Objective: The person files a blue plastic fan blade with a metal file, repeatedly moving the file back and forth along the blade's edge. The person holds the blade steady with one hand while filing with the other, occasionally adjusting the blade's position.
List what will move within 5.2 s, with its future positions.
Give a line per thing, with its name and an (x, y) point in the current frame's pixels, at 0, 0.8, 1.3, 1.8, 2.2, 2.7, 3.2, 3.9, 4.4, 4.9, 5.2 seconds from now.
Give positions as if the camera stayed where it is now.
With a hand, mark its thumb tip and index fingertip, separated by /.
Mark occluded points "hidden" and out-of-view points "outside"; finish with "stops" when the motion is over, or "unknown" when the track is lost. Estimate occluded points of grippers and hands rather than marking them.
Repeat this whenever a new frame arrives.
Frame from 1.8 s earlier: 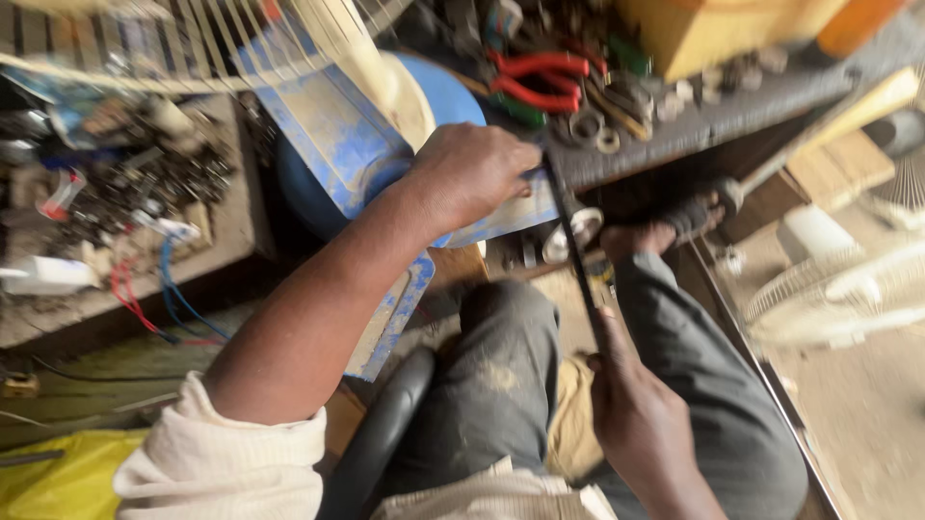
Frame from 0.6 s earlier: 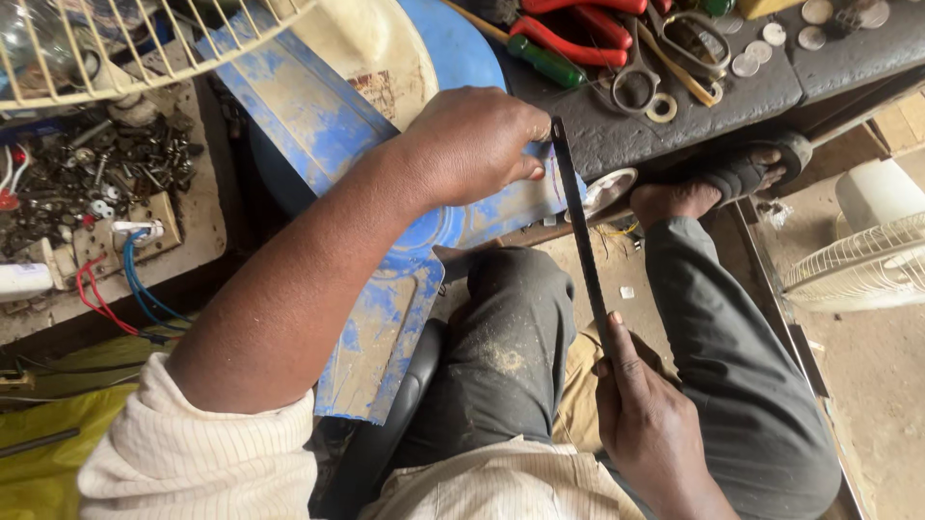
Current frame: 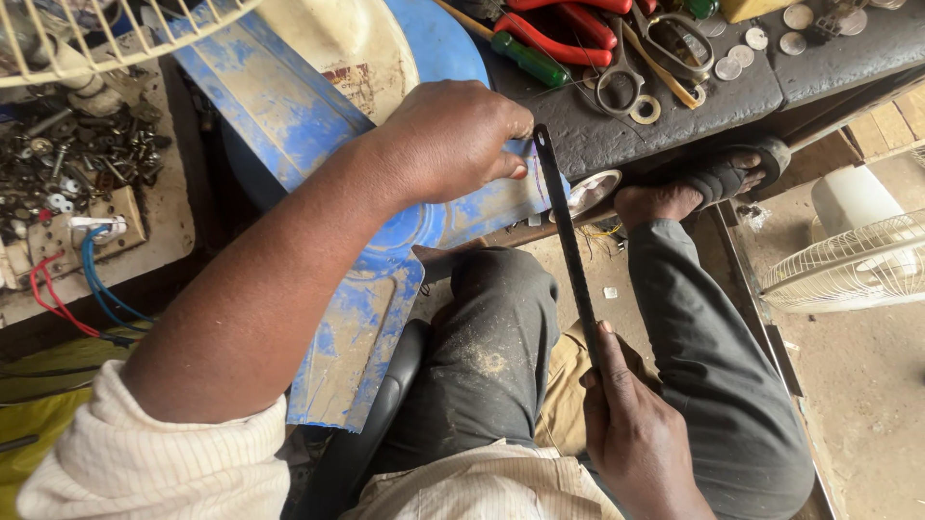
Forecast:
blue plastic fan blade: (384, 208) (383, 213) (381, 215) (381, 216) (388, 212) (394, 198) (399, 211) (391, 224) (394, 216) stops
long flat black metal file: (569, 248) (554, 181) (543, 158) (530, 130) (550, 196) (536, 195) (560, 221) (575, 223) (573, 218) (573, 201) (541, 122)
right hand: (591, 384)/(610, 322) (583, 327)/(600, 259) (575, 299)/(591, 228) (566, 276)/(580, 204) (583, 337)/(596, 265) (572, 321)/(573, 248) (595, 351)/(606, 279) (621, 357)/(631, 292) (606, 350)/(622, 282) (607, 335)/(618, 267) (580, 261)/(593, 191)

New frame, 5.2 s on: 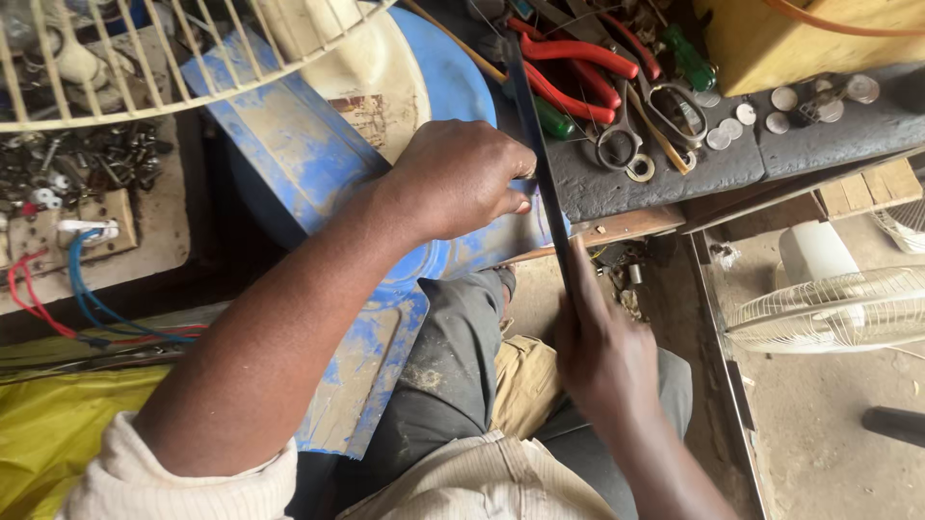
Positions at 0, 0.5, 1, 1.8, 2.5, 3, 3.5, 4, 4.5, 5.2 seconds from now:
blue plastic fan blade: (393, 246) (396, 249) (395, 250) (378, 245) (377, 249) (377, 261) (389, 270) (391, 265) (389, 258) (390, 257)
long flat black metal file: (542, 166) (544, 156) (538, 142) (548, 254) (517, 151) (510, 134) (533, 173) (548, 221) (552, 224) (520, 134)
left hand: (523, 208)/(510, 184) (527, 211)/(516, 182) (526, 203)/(516, 175) (507, 201)/(479, 181) (516, 207)/(491, 182) (513, 208)/(488, 185) (524, 233)/(509, 209) (522, 221)/(505, 195) (520, 212)/(498, 186) (522, 207)/(504, 175)
right hand: (564, 302)/(584, 240) (567, 291)/(585, 230) (561, 282)/(580, 222) (571, 384)/(589, 325) (547, 291)/(563, 230) (545, 276)/(557, 211) (554, 290)/(566, 235) (569, 341)/(584, 291) (582, 355)/(592, 302) (557, 272)/(563, 208)

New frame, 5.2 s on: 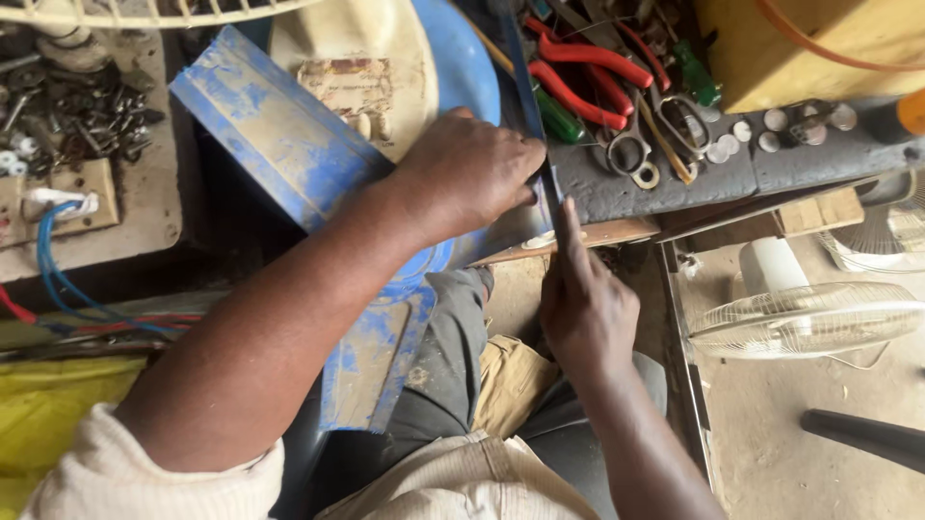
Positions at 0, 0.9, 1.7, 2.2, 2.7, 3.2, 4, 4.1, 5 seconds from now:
blue plastic fan blade: (395, 246) (396, 243) (385, 229) (376, 227) (375, 229) (386, 215) (419, 199) stops
long flat black metal file: (536, 130) (573, 240) (550, 221) (577, 251) (575, 246) (569, 228) (588, 201) (585, 193) (582, 229)
left hand: (534, 204)/(518, 170) (530, 201)/(512, 172) (519, 171)/(502, 143) (530, 177)/(516, 187) (517, 171)/(518, 180) (512, 191)/(511, 191) (545, 176)/(550, 154) (547, 185)/(543, 163) (557, 172)/(548, 168)
right hand: (560, 272)/(574, 208) (600, 360)/(613, 306) (573, 351)/(585, 292) (601, 383)/(620, 330) (597, 382)/(621, 325) (586, 362)/(607, 306) (586, 323)/(620, 273) (583, 319)/(616, 270) (563, 345)/(599, 297)

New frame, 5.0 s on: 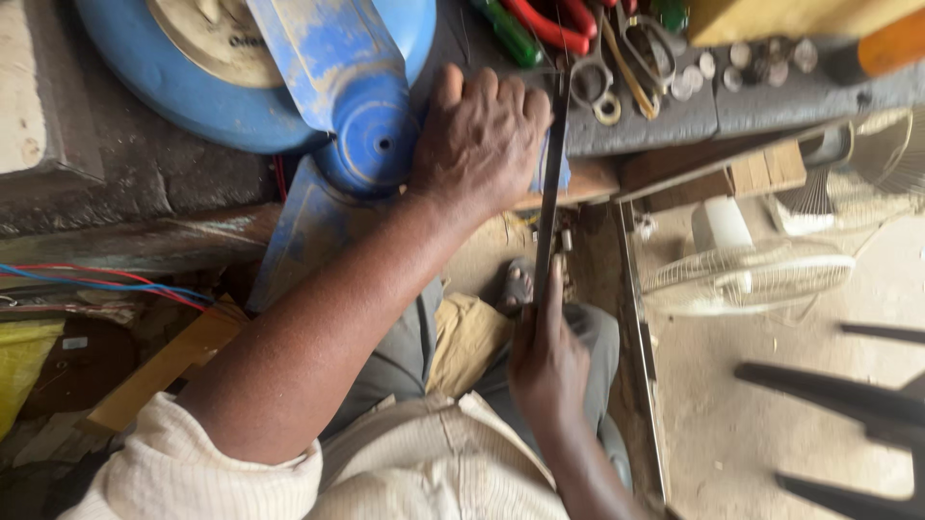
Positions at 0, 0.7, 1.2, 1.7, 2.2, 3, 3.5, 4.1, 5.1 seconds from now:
blue plastic fan blade: (376, 142) (384, 145) (387, 149) (391, 152) (389, 147) (389, 147) (393, 145) (389, 139) (378, 124)
long flat black metal file: (551, 188) (565, 141) (564, 146) (568, 153) (563, 148) (567, 161) (574, 142) (567, 187) (570, 181)
left hand: (528, 123)/(520, 119) (540, 128)/(528, 121) (541, 137)/(532, 126) (543, 138)/(534, 131) (539, 136)/(530, 129) (550, 129)/(533, 121) (558, 130)/(541, 124) (553, 116)/(535, 112) (530, 94)/(520, 87)
right hand: (527, 309)/(566, 259) (551, 272)/(588, 219) (549, 278)/(587, 222) (552, 280)/(591, 224) (551, 283)/(590, 226) (549, 290)/(589, 236) (553, 269)/(598, 214) (549, 302)/(587, 246) (564, 299)/(603, 246)

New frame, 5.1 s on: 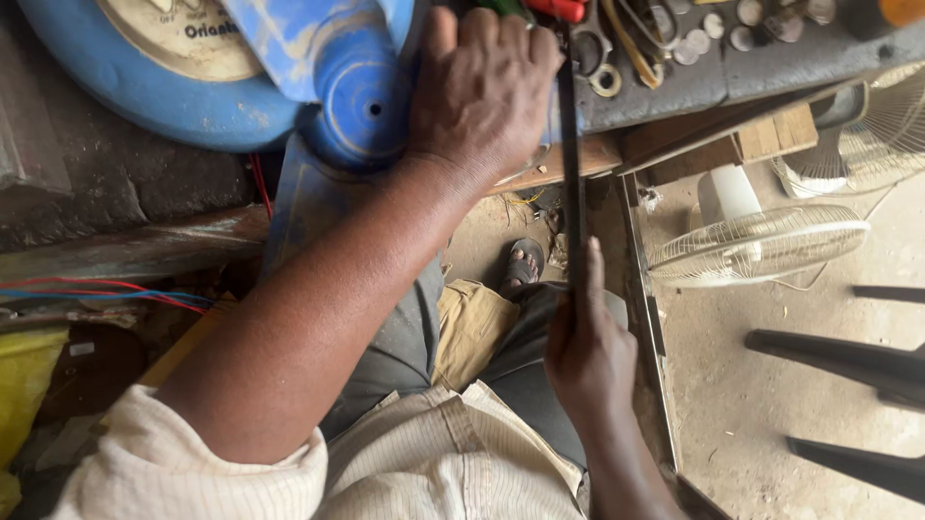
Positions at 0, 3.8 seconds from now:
long flat black metal file: (571, 162) (579, 125)
right hand: (568, 286)/(607, 230) (565, 206)/(595, 158)

